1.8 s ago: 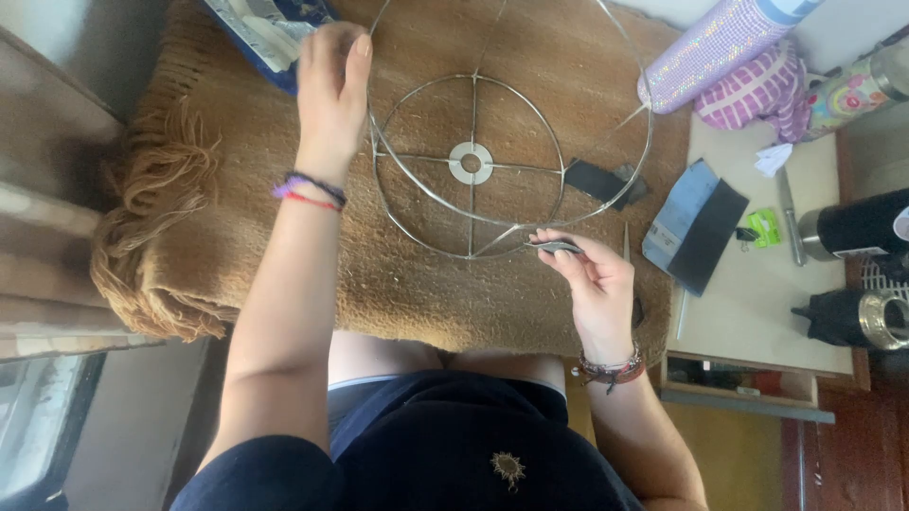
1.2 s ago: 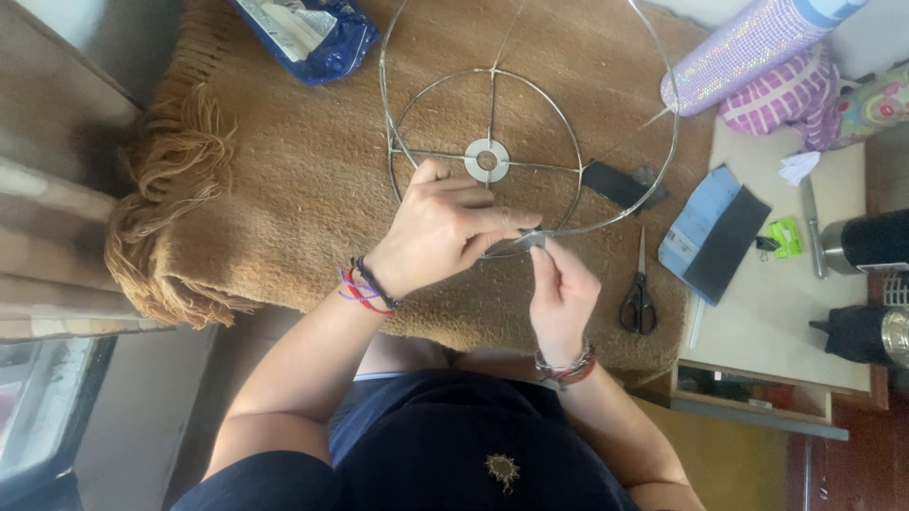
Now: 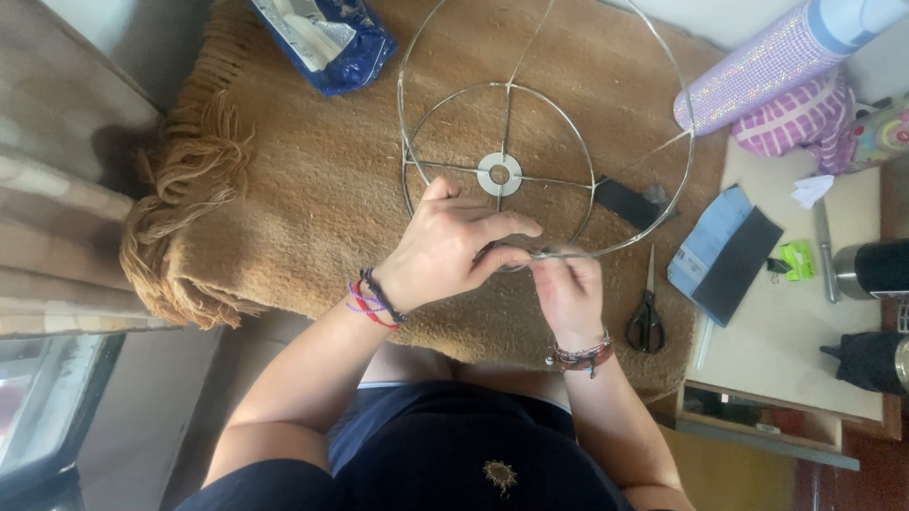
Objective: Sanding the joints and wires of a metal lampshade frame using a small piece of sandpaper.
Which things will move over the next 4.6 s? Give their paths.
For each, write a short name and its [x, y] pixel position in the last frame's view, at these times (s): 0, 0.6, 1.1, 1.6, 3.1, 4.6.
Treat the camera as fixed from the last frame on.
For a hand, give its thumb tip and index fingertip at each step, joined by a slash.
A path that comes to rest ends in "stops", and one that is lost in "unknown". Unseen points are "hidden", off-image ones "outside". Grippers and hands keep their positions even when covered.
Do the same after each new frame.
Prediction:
metal wire lampshade frame: [521, 142] [524, 145] [525, 142] [523, 141] [539, 143] [533, 168]
small folded piece of sandpaper: [543, 257] [528, 279] [534, 276] [528, 274] [556, 279] [664, 283]
left hand: [538, 260]/[539, 230] [533, 260]/[535, 224] [533, 258]/[528, 221] [538, 262]/[521, 224] [597, 244]/[569, 283] [621, 273]/[611, 301]
right hand: [540, 254]/[531, 251] [531, 257]/[510, 266] [528, 258]/[519, 282] [530, 261]/[514, 262] [560, 267]/[560, 256] [646, 263]/[647, 270]

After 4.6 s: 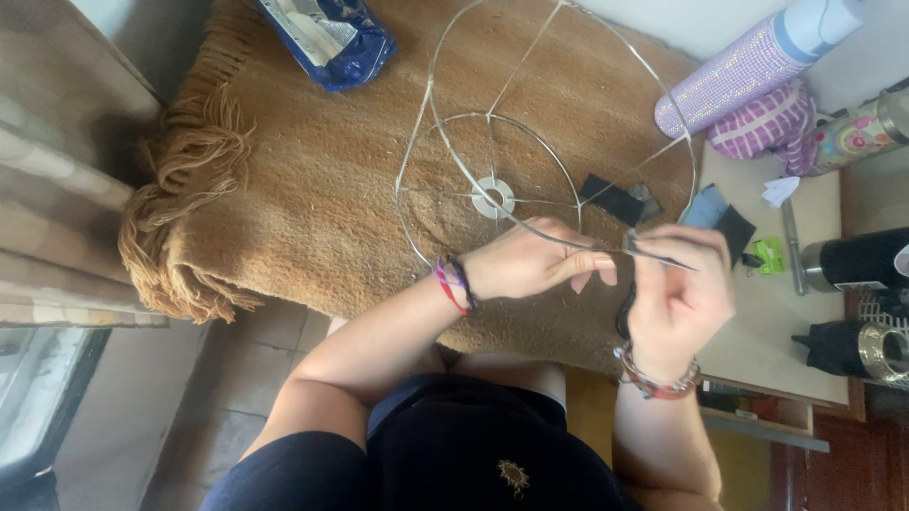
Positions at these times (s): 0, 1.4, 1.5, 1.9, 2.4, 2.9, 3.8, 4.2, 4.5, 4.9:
metal wire lampshade frame: [533, 153] [482, 146] [484, 146] [470, 145] [471, 143] [468, 137] [490, 81] [582, 118] [577, 147] [570, 148]
small folded piece of sandpaper: [656, 255] [578, 272] [574, 258] [562, 250] [551, 251] [540, 260] [632, 250] [642, 247] [648, 270] [638, 263]
left hand: [616, 249]/[605, 280] [524, 275]/[516, 279] [518, 276]/[515, 278] [519, 278]/[509, 281] [514, 275]/[504, 285] [510, 275]/[504, 278] [512, 203]/[510, 196] [474, 154]/[492, 167] [473, 173]/[484, 187] [471, 175]/[482, 189]
right hand: [640, 237]/[640, 244] [585, 290]/[580, 281] [582, 275]/[571, 267] [569, 263]/[557, 254] [567, 272]/[550, 257] [557, 277]/[540, 264] [643, 265]/[634, 250] [631, 258]/[645, 236] [648, 273]/[653, 263] [638, 266]/[642, 257]

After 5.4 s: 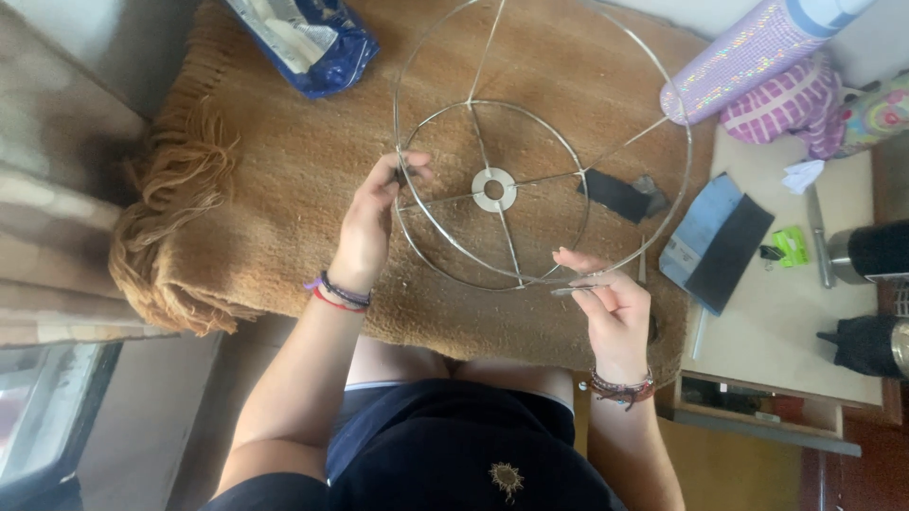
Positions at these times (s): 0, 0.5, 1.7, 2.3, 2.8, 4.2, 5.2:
metal wire lampshade frame: [518, 156] [598, 136] [565, 151] [582, 166] [570, 161] [496, 141] [501, 149]
small folded piece of sandpaper: [575, 288] [585, 309] [574, 312] [448, 262] [446, 263] [523, 251] [537, 260]
left hand: [396, 179]/[426, 156] [401, 156]/[408, 191] [383, 179]/[402, 174] [388, 197]/[408, 185] [387, 196]/[407, 205] [511, 250]/[508, 235] [528, 254]/[512, 248]
right hand: [568, 288]/[568, 287] [576, 302]/[578, 304] [571, 308]/[572, 311] [440, 258]/[443, 236] [431, 252]/[444, 253] [524, 247]/[503, 253] [537, 260]/[523, 254]

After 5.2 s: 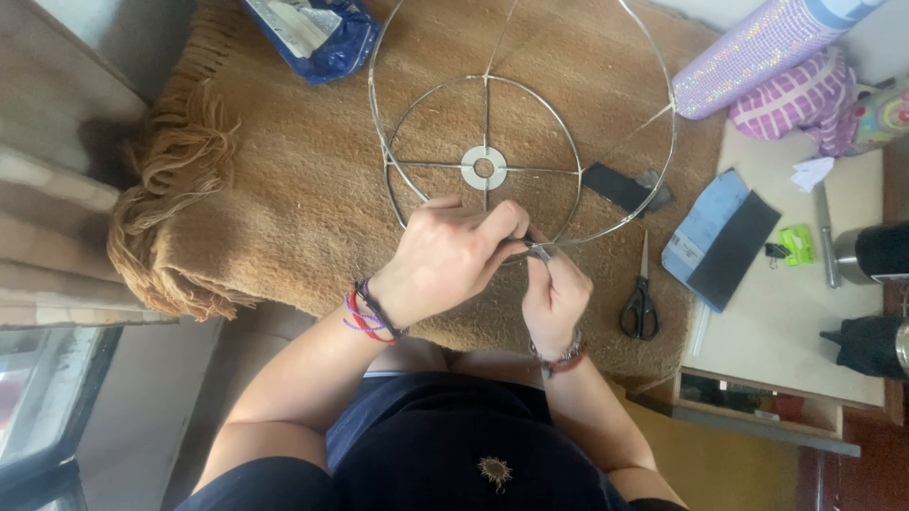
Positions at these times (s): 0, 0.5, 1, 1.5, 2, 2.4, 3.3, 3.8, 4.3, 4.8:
metal wire lampshade frame: [504, 135] [508, 133] [510, 131] [510, 136] [505, 122] [483, 128] [463, 136] [467, 134] [514, 72] [498, 108]
small folded piece of sandpaper: [538, 251] [537, 260] [535, 263] [527, 266] [622, 269] [609, 266] [588, 262] [593, 266] [629, 276] [497, 274]
left hand: [529, 243]/[513, 237] [521, 244]/[509, 231] [520, 244]/[504, 236] [520, 250]/[503, 245] [489, 211]/[495, 207] [441, 205]/[450, 203] [373, 223]/[354, 188] [419, 210]/[463, 242] [475, 212]/[486, 248] [434, 255]/[481, 254]
right hand: [539, 251]/[524, 244] [540, 267]/[527, 262] [539, 267]/[521, 264] [534, 273]/[516, 273] [627, 281]/[613, 259] [613, 270]/[605, 254] [591, 262]/[579, 252] [597, 266]/[584, 255] [638, 280]/[618, 268] [505, 277]/[485, 262]

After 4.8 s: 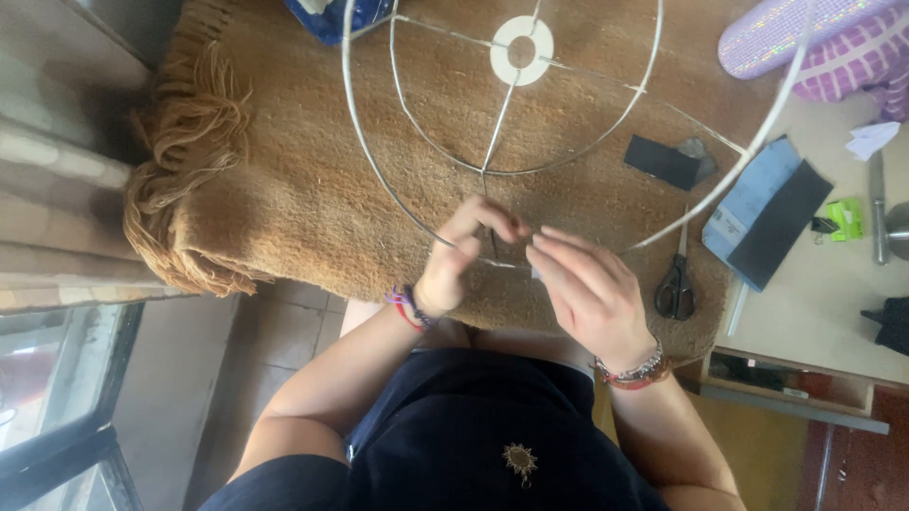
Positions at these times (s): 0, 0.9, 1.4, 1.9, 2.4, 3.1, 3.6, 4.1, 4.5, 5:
metal wire lampshade frame: [547, 78] [553, 103] [562, 97] [559, 90] [557, 89] [571, 89] [583, 96] [598, 97] [576, 98] [558, 95]
small folded piece of sandpaper: [537, 263] [555, 277] [533, 268] [538, 268] [551, 260] [537, 272] [534, 277] [554, 281] [526, 278] [560, 277]
left hand: [473, 244]/[519, 240] [391, 194]/[424, 250] [406, 195]/[439, 253] [413, 189]/[448, 247] [412, 177]/[451, 236] [417, 196]/[452, 255] [424, 214]/[455, 271] [426, 215]/[452, 271] [417, 209]/[450, 263] [362, 194]/[394, 252]
right hand: [545, 266]/[525, 250] [556, 279]/[547, 279] [533, 273]/[522, 268] [540, 263]/[530, 263] [547, 255]/[545, 262] [537, 280]/[526, 275] [538, 282]/[527, 279] [554, 290]/[544, 282] [525, 282]/[515, 275] [560, 283]/[553, 283]

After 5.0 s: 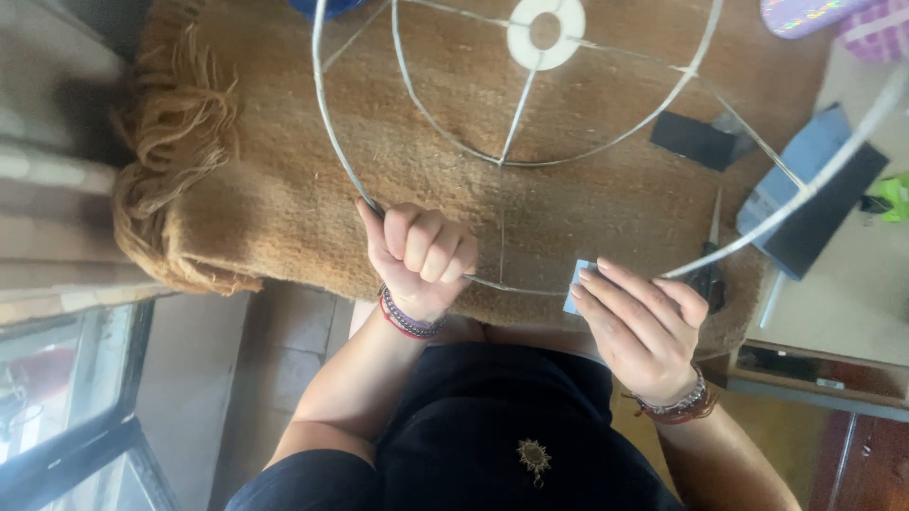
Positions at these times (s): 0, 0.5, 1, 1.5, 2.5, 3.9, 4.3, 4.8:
metal wire lampshade frame: [575, 78] [571, 88] [528, 109] [527, 90] [501, 67] [605, 190] [586, 181] [583, 157]
small folded piece of sandpaper: [578, 287] [572, 295] [547, 302] [557, 277] [542, 261] [758, 186] outside outside
left hand: [356, 200]/[395, 261] [423, 267]/[354, 272] [472, 302]/[465, 300] [508, 290]/[503, 293] [515, 271]/[513, 273] [636, 238]/[630, 221] [554, 231]/[559, 213] [502, 150]/[527, 153]
right hand: [577, 294]/[570, 292] [575, 301]/[560, 301] [553, 312]/[536, 303] [559, 285]/[550, 282] [551, 279]/[531, 268] [783, 251]/[764, 173] outside outside

